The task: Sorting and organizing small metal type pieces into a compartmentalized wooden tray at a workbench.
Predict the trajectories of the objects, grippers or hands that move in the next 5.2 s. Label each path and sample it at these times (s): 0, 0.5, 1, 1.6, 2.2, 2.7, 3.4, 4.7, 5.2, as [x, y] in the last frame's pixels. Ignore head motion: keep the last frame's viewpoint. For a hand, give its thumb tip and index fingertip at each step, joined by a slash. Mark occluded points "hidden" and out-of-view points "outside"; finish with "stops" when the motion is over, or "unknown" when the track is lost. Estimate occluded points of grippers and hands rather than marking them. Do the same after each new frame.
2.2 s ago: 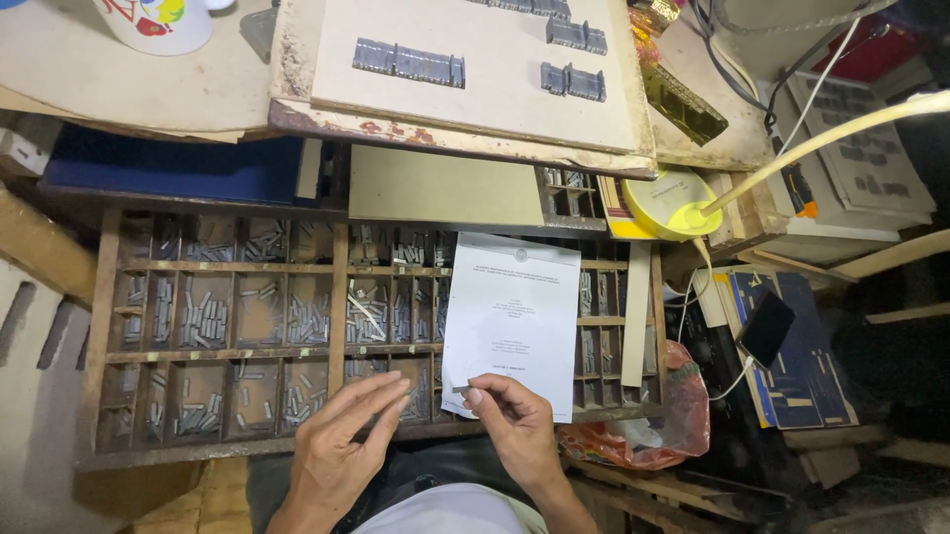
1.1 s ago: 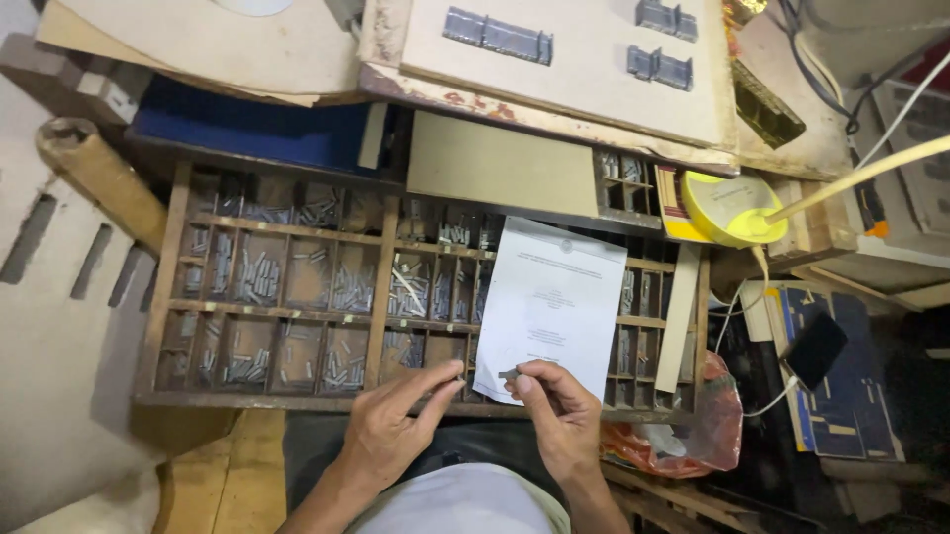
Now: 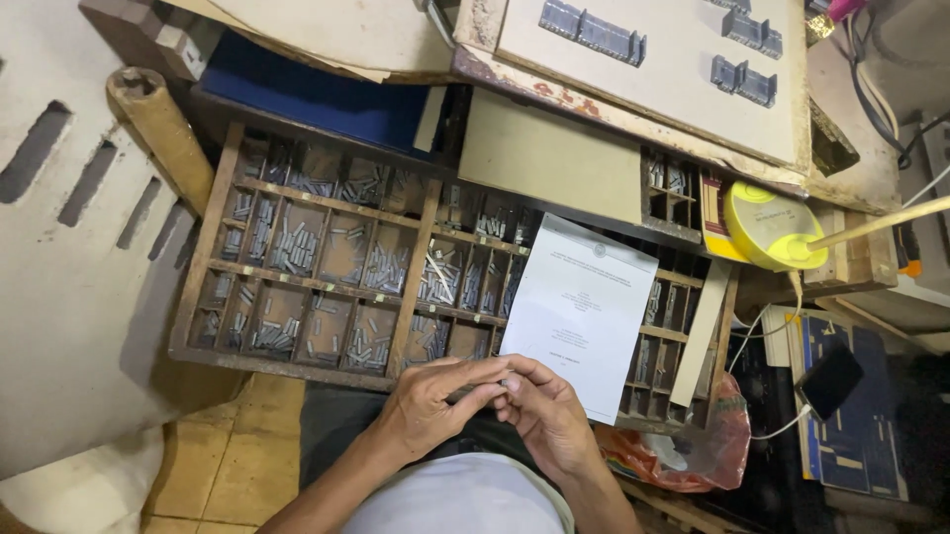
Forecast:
row of small metal type: [500, 381] [381, 318] [282, 324] [318, 314] [433, 334] [440, 343] [463, 356] [374, 318] [407, 334]
small metal type piece: hidden hidden hidden hidden [463, 341] [476, 347] [475, 353] [428, 289] [425, 332]
left hand: [497, 390]/[504, 357] [376, 331]/[389, 308] [277, 333]/[283, 316] [319, 319]/[319, 306] [428, 343]/[434, 325] [440, 351]/[443, 330] [449, 374]/[460, 350] [380, 328]/[373, 300] [389, 358]/[401, 328]
right hand: [509, 381]/[498, 362] [396, 295]/[389, 283] [271, 178]/[289, 174] [339, 292]/[339, 293] [468, 347]/[464, 341] [488, 349]/[480, 341] [483, 355]/[472, 361] [436, 297]/[426, 280] [437, 331]/[432, 333]

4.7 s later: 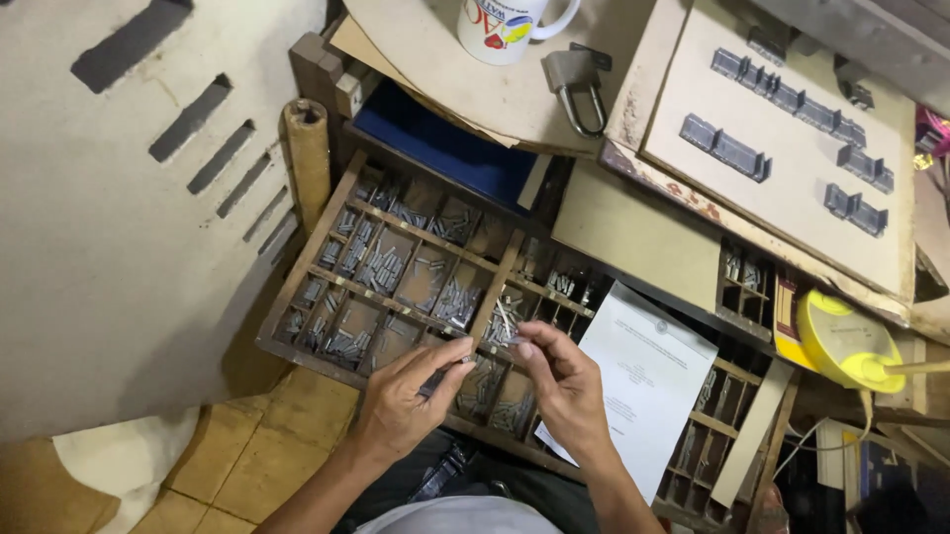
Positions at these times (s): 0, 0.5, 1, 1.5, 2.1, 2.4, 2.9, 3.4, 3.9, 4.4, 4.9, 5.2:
row of small metal type: [468, 357] [500, 381] [501, 397] [500, 402] [442, 364] [409, 376] [403, 416] [351, 374] [320, 347] [347, 355] [358, 355] [346, 362]
small metal type piece: [515, 340] [504, 379] [499, 396] hidden hidden hidden hidden hidden hidden hidden hidden hidden
small metal type piece: hidden hidden hidden hidden hidden hidden hidden hidden [372, 309] [376, 337] [377, 359] [392, 352]
left hand: [470, 368]/[471, 341] [479, 399]/[497, 374] [492, 402]/[508, 378] [494, 411]/[509, 382] [437, 368]/[443, 356] [404, 381]/[410, 376] [400, 419]/[411, 406] [351, 381]/[355, 367] [325, 359]/[317, 338] [356, 362]/[338, 340] [363, 366]/[353, 354] [359, 368]/[335, 357]
right hand: [522, 349]/[513, 330] [517, 381]/[509, 381] [505, 394]/[505, 394] [506, 406]/[505, 384] [488, 411]/[473, 401] [506, 398]/[501, 390] [385, 289]/[385, 279] [359, 269]/[363, 254] [384, 311]/[378, 302] [391, 344]/[383, 328] [386, 367]/[379, 350] [402, 359]/[406, 325]

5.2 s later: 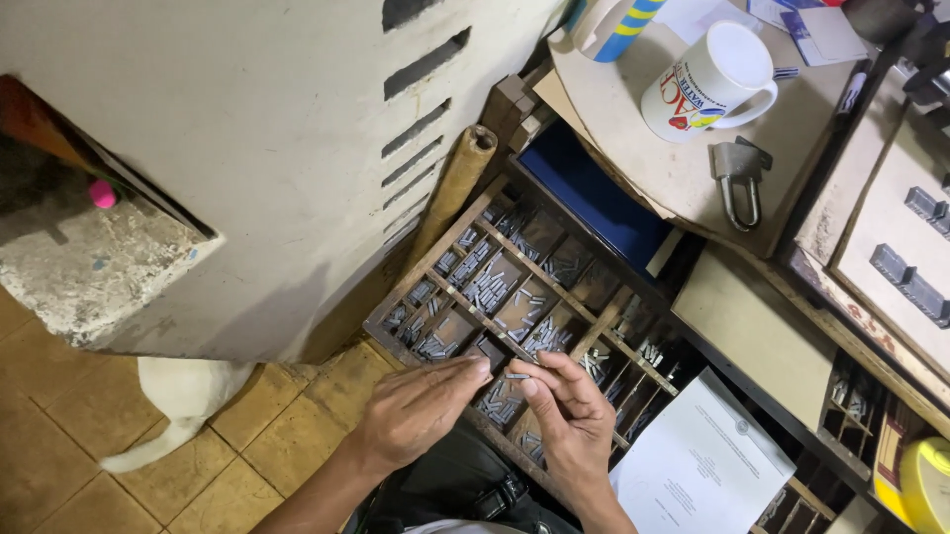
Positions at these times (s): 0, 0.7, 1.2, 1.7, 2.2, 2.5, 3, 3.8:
row of small metal type: [485, 374] [468, 368] [451, 358] [510, 399] [509, 407] [481, 399] [524, 422] [625, 442]
left hand: [489, 382]/[483, 368] [455, 387]/[472, 365] [449, 370]/[454, 351] [512, 407]/[514, 370] [506, 409]/[518, 386] [475, 409]/[484, 392] [520, 432]/[526, 414] [613, 453]/[633, 442]
right hand: [526, 385]/[535, 354] [487, 283]/[495, 268] [484, 281]/[484, 287] [520, 391]/[519, 399] [519, 416]/[502, 411] [590, 415]/[586, 410] [613, 397]/[627, 380] [658, 427]/[653, 426]

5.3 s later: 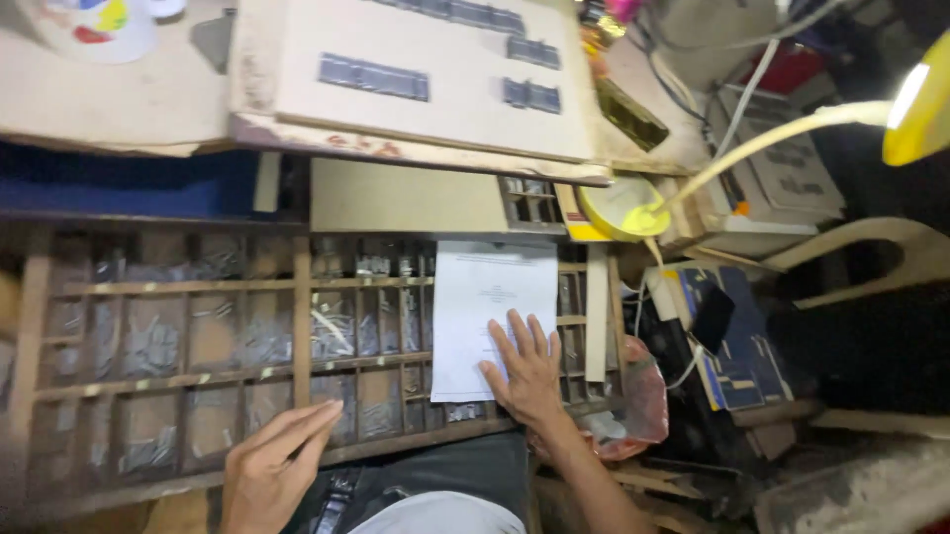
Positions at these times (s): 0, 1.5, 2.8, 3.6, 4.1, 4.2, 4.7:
white printed paper sheet: [494, 317] [539, 314] [538, 324] stops
long beige cardboard strip: [597, 314] [578, 324] stops
row of small metal type: [337, 411] [474, 390] [470, 397] [350, 451] [256, 486] [228, 487] [162, 501]
left hand: [332, 428]/[341, 404] [479, 385]/[452, 325] [469, 405]/[471, 360] [359, 460]/[361, 426] [257, 491]/[261, 470] [233, 491]/[232, 473] [186, 499]/[154, 476]
right hand: [485, 363]/[491, 325] [570, 357]/[583, 341] [489, 400]/[471, 401] [401, 426]/[387, 419] [214, 352]/[222, 349] [197, 361]/[208, 357] [226, 324]/[209, 321]

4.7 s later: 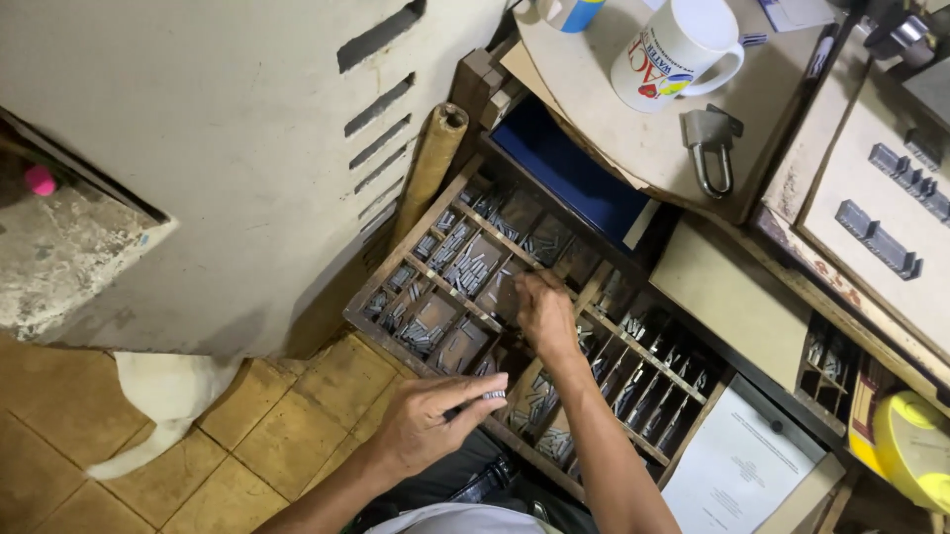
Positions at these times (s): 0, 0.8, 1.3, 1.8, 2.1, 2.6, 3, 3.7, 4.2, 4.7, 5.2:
row of small metal type: [493, 395] [489, 371] [510, 388] [516, 404] [516, 405] [547, 410] [606, 445] [589, 440] [452, 407] [438, 366] [449, 371]
small metal type piece: hidden hidden hidden hidden hidden [649, 425] [638, 447] [601, 444] hidden hidden hidden
left hand: [501, 405]/[505, 376] [494, 383]/[499, 354] [491, 399]/[512, 376] [500, 412]/[519, 402] [513, 412]/[521, 401] [533, 425]/[554, 403] [593, 449]/[622, 421] [582, 452]/[607, 415] [453, 411]/[463, 400] [439, 382]/[442, 361] [458, 381]/[446, 334]
right hand: [525, 293]/[514, 282] [520, 316]/[509, 322] [520, 390]/[503, 391] [643, 393]/[654, 373] [636, 388]/[646, 373] [659, 427]/[652, 423] [649, 460]/[652, 448] [611, 456]/[616, 427] [490, 316]/[485, 318] [446, 271]/[451, 279] [452, 279]/[446, 266]

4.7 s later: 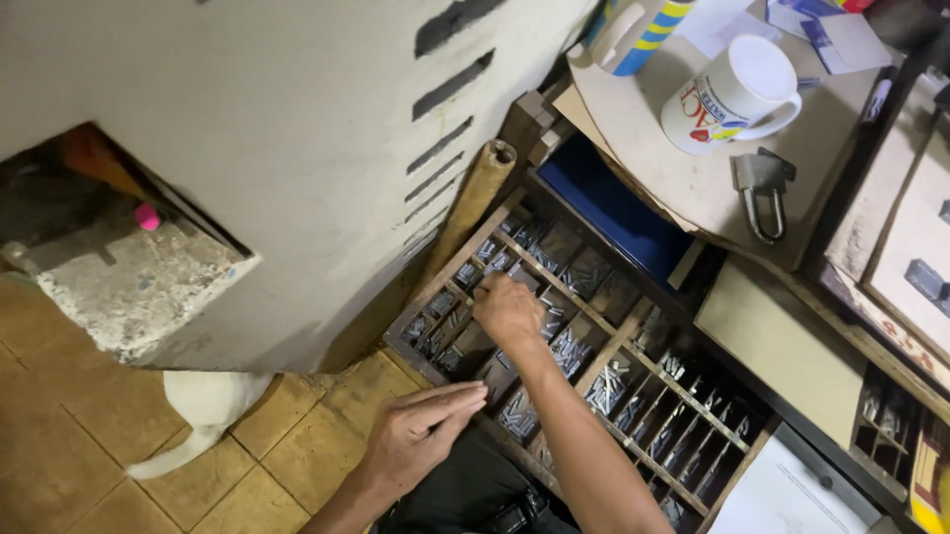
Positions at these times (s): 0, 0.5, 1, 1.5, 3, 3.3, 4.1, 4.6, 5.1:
row of small metal type: [481, 396] [494, 404] [500, 404] [500, 403] [560, 459] [563, 465] [640, 483] [661, 493] [654, 488]
left hand: [481, 412]/[486, 392] [501, 414]/[494, 368] [506, 411]/[504, 371] [505, 413]/[506, 374] [566, 475]/[568, 445] [571, 481]/[576, 450] [635, 494]/[660, 466] [662, 507]/[683, 478] [636, 493]/[664, 470]
right hand: [485, 297]/[489, 305] [491, 305]/[485, 292] [486, 299]/[485, 284] [500, 288]/[500, 292] [728, 435]/[723, 424] [696, 459]/[688, 456] [708, 486]/[702, 506] [686, 503]/[672, 503] [683, 495]/[655, 496]

